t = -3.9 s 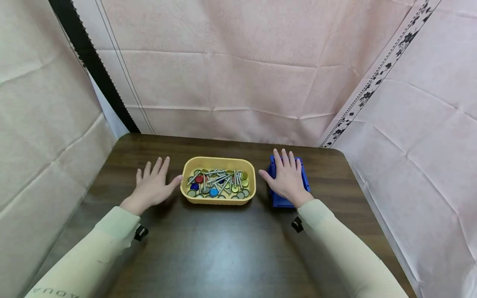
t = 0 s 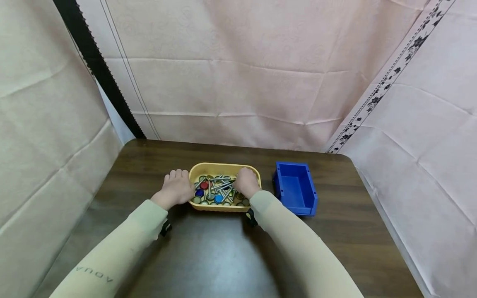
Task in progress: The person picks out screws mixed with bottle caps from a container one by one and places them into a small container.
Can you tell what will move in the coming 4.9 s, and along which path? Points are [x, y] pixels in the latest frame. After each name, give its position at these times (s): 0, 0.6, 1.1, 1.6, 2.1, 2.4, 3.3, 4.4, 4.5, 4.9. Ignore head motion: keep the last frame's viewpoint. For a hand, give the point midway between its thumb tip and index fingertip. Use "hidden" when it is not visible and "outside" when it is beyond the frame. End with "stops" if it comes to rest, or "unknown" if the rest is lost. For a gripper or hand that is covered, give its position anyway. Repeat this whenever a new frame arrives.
long silver screw: hidden hidden [243, 176] [271, 167] [288, 176] [286, 182] hidden hidden hidden hidden
right hand: [235, 184] [237, 184] [242, 177] [268, 167] [286, 178] [288, 183] [285, 185] [275, 163] [267, 164] [244, 179]

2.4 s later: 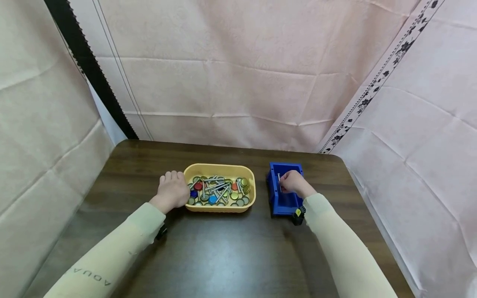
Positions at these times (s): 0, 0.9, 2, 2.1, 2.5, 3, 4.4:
right hand: [282, 183] [278, 185] [269, 163] [261, 164] [238, 179] [234, 187] [233, 186]

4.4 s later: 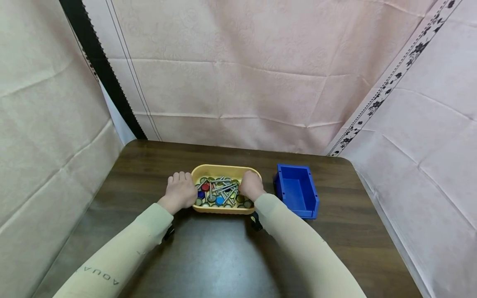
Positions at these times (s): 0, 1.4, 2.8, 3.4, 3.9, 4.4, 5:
silver screw: hidden [262, 171] hidden [287, 190] stops
right hand: [240, 187] [259, 169] [286, 187] [285, 180] [261, 169] [244, 186] [241, 189]

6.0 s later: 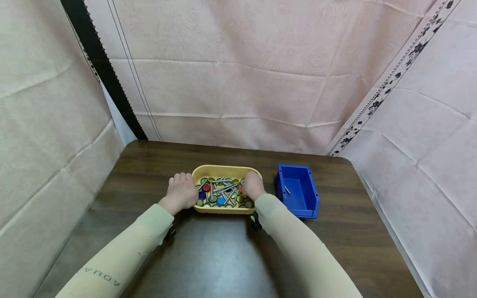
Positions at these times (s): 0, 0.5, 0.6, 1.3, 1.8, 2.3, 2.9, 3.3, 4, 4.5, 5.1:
long silver screw: hidden [241, 185] [241, 184] [255, 174] [289, 173] [286, 184] [287, 187] [287, 189] hidden hidden hidden
right hand: [243, 187] [241, 188] [241, 186] [254, 174] [286, 174] [290, 185] [291, 184] [267, 169] [239, 191] stops

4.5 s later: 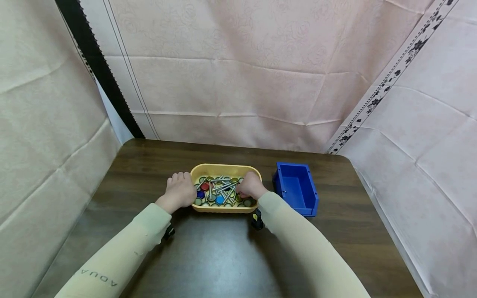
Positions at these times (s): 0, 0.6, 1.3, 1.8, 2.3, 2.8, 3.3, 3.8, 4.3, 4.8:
silver screw: hidden hidden hidden [236, 184] [239, 182] [239, 181] [260, 171] [287, 172] [287, 187] [287, 187]
right hand: [237, 191] [239, 190] [236, 191] [238, 185] [236, 177] [236, 175] [256, 163] [285, 168] [290, 184] [288, 186]

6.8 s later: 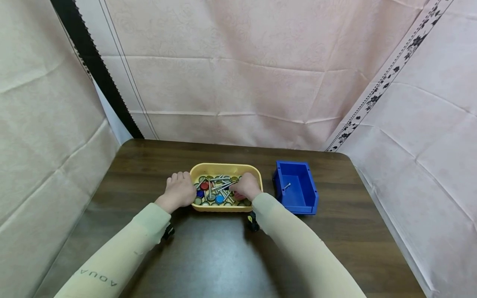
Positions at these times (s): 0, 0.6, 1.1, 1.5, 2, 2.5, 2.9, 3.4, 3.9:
long silver screw: [229, 195] [232, 195] [236, 190] [239, 183] [241, 182] [243, 178] [250, 173] [269, 168] [289, 171]
right hand: [231, 191] [232, 190] [236, 183] [237, 179] [238, 178] [241, 174] [247, 168] [267, 164] [287, 167]

